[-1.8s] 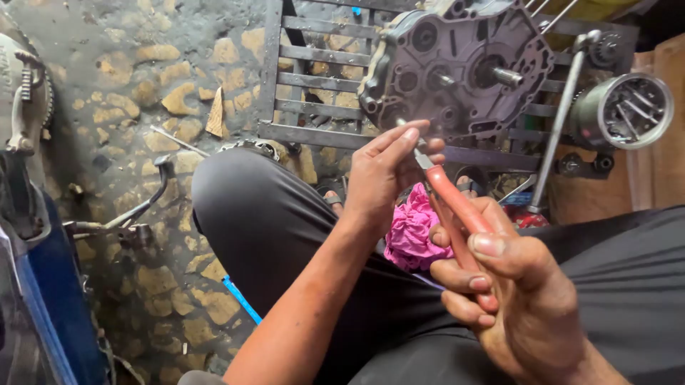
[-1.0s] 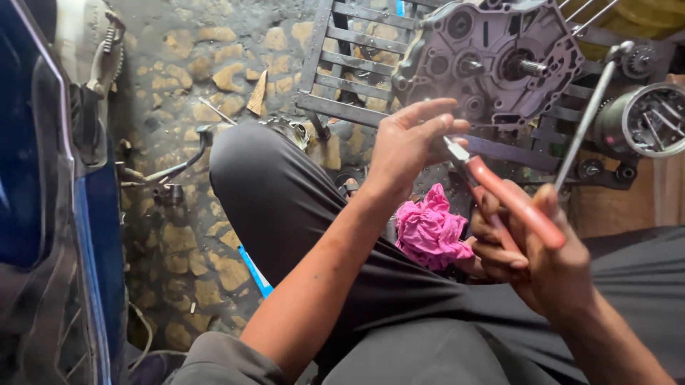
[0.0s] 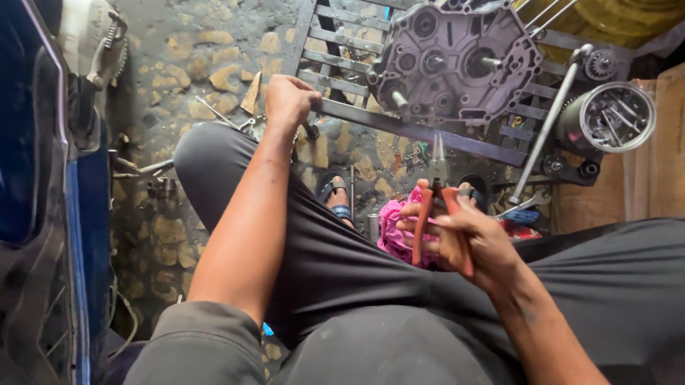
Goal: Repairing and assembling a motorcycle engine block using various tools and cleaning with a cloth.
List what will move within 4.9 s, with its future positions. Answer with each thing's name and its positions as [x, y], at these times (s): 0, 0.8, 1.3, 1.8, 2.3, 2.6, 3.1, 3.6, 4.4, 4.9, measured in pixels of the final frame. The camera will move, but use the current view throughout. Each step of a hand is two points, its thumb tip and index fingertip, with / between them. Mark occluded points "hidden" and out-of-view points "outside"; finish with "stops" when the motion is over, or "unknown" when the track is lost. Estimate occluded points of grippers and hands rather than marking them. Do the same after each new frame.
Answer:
red-handled pliers: [440, 201] [405, 113] [399, 118] [406, 120] [408, 122] [409, 125] [400, 167] [365, 200] stops
small metal coil spring: hidden hidden hidden hidden hidden hidden hidden [379, 95] [392, 132] [391, 133]
left hand: [319, 95]/[311, 93] [375, 97]/[379, 77] [379, 103]/[379, 79] [386, 102]/[378, 79] [391, 105]/[383, 76] [384, 106]/[378, 86] [388, 105]/[387, 88] [380, 108]/[372, 75] [406, 82]/[412, 101] [402, 86]/[414, 101]
right hand: [440, 217]/[418, 185] [406, 135]/[415, 135] [398, 140]/[399, 140] [404, 133]/[406, 158] [407, 136]/[407, 160] [408, 137]/[411, 155] [400, 181]/[392, 167] [440, 81]/[430, 113] [436, 95]/[453, 96] [437, 87]/[450, 91]

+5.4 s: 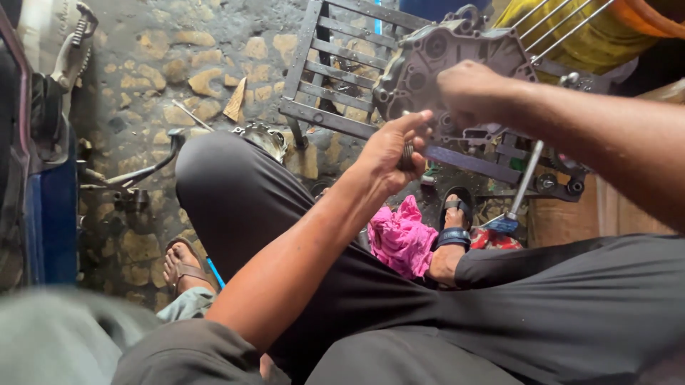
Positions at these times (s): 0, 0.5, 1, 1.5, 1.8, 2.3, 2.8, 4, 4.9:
engine crankcase with long studs: [454, 80] [453, 80] [455, 81] [449, 80] [453, 80] [457, 76] [468, 88] [466, 83] [463, 83]
small metal coil spring: [407, 156] [406, 155] [408, 158] [350, 89] [329, 79] [298, 66] [297, 60] stops
left hand: [427, 111]/[419, 120] [419, 110]/[427, 120] [423, 111]/[436, 129] [353, 63]/[353, 67] [332, 53]/[318, 45] [302, 50]/[284, 64] [428, 14]/[411, 28] [393, 61]/[395, 76] [396, 64]/[403, 69]
right hand: [466, 111]/[465, 115] [467, 99]/[465, 104] [452, 106]/[461, 101] [451, 99]/[472, 109] [453, 100]/[461, 105] [439, 100]/[458, 99] [623, 1]/[605, 20] [678, 6]/[613, 27] [666, 14]/[610, 35]

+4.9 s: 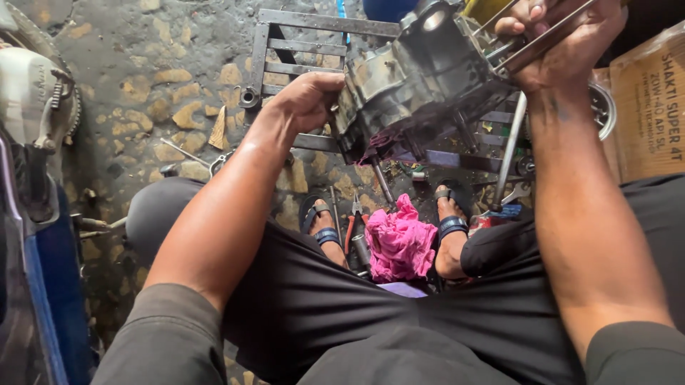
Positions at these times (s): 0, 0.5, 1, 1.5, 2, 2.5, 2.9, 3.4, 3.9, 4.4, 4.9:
engine crankcase with long studs: [417, 86] [412, 83] [391, 90] [399, 84] [398, 86] [401, 77] [398, 78] [403, 75] [398, 76] [394, 88] [399, 82]
metal-handled ball-peen hammer: [513, 137] [513, 137] [513, 137] [515, 135] [525, 106] [528, 98] [538, 91] [569, 91] [522, 98] [645, 97] [474, 222]
left hand: [349, 78]/[358, 81] [345, 79]/[351, 86] [340, 93]/[344, 102] [349, 80]/[352, 103] [343, 89]/[347, 97] [348, 71]/[358, 93] [344, 76]/[356, 92] [347, 82]/[356, 93] [342, 79]/[353, 90] [343, 90]/[353, 102] [344, 68]/[355, 87]
right hand: outside/[554, 15] outside outside [512, 79]/[515, 104] [503, 133]/[516, 126] [502, 123]/[506, 115] [512, 108]/[507, 121] [535, 109]/[537, 104] [506, 89]/[495, 92] [607, 62]/[572, 112] [483, 199]/[450, 223]

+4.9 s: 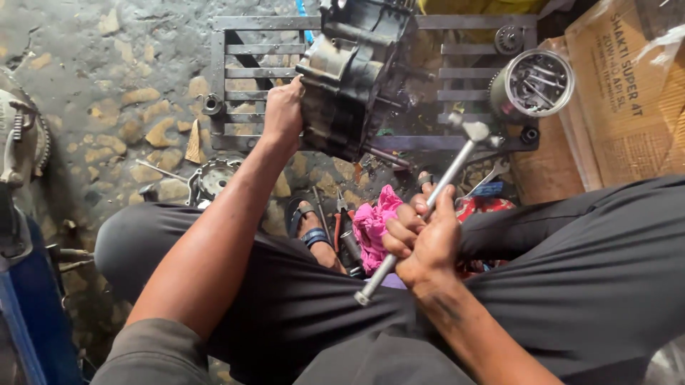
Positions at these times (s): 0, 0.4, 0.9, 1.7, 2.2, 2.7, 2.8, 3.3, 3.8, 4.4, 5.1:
engine crankcase with long studs: [351, 80] [349, 77] [353, 83] [353, 78] [355, 79] [355, 79] [355, 81] [359, 75] [361, 75] [367, 74] [357, 83]
metal-handled ball-peen hammer: [428, 205] [406, 209] [407, 200] [409, 199] [407, 181] [221, 140] [238, 141] [250, 155] [238, 148] [238, 140] [252, 166]
left hand: [303, 73]/[316, 90] [301, 71]/[316, 91] [301, 82]/[309, 97] [294, 68]/[316, 91] [281, 61]/[291, 107] [236, 76]/[233, 87] [257, 80]/[250, 91] [285, 81]/[279, 113] [285, 75]/[277, 102] [272, 70]/[272, 101] [286, 87]/[282, 119]
right hand: [449, 184]/[419, 210] [429, 179]/[404, 210] [437, 170]/[412, 203] [431, 168]/[408, 202] [415, 179]/[391, 202] [366, 116]/[378, 94] [360, 93]/[387, 57] [356, 80]/[407, 32] [357, 79]/[408, 32] [361, 79]/[411, 32] [361, 83]/[404, 37]

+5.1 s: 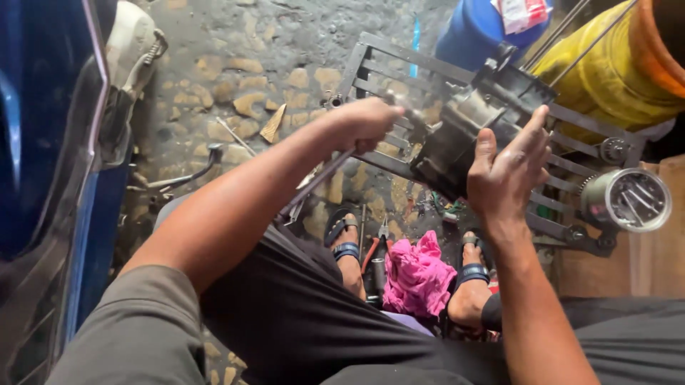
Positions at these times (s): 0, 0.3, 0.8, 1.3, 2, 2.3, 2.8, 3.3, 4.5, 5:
metal-handled ball-peen hammer: [340, 160] [339, 146] [337, 140] [342, 140] [513, 283] [495, 288] [487, 272] [479, 282] [420, 244] [420, 244]
left hand: [402, 102]/[383, 128] [399, 94]/[394, 117] [399, 85]/[382, 111] [401, 92]/[390, 114] [434, 124]/[419, 129] [430, 113]/[416, 136] [435, 116]/[438, 122] [436, 120]/[440, 131] [459, 99]/[436, 93] [488, 131]/[450, 78]
right hand: [484, 129]/[549, 106] [490, 134]/[558, 108] [493, 135]/[557, 111] [495, 137]/[560, 111] [559, 266]/[521, 275] [535, 264]/[510, 277] [530, 247]/[503, 258] [472, 279]/[464, 287] [485, 202]/[484, 216] [464, 211]/[465, 204]

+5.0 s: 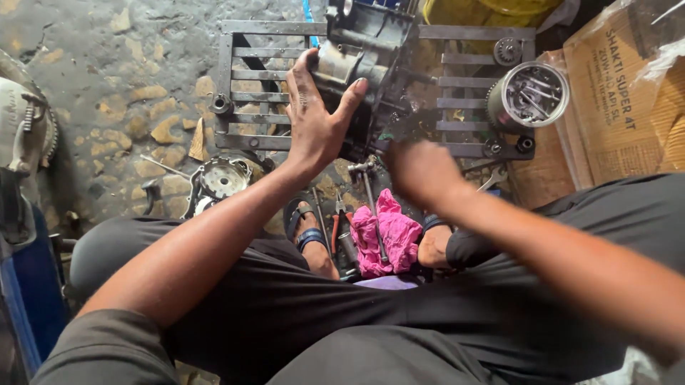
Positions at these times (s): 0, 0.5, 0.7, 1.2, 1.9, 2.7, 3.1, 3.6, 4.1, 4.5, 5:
engine crankcase with long studs: [362, 81] [364, 73] [357, 77] [347, 83] [378, 87] [383, 96] [366, 79] [376, 78] [373, 80] [381, 90] [369, 75]
left hand: [361, 84]/[310, 47] [382, 113]/[307, 54] [378, 134]/[306, 70] [315, 114]/[269, 30] [327, 89]/[335, 22] [297, 76]/[311, 72] [336, 94]/[322, 130] [359, 100]/[359, 126] [366, 112]/[356, 127] [191, 40]/[232, 60] [209, 25]/[237, 56]
right hand: [390, 165]/[390, 158] [377, 160]/[404, 173] [415, 64]/[436, 90] outside outside outside outside [351, 84]/[372, 92] [367, 94]/[388, 95] stops

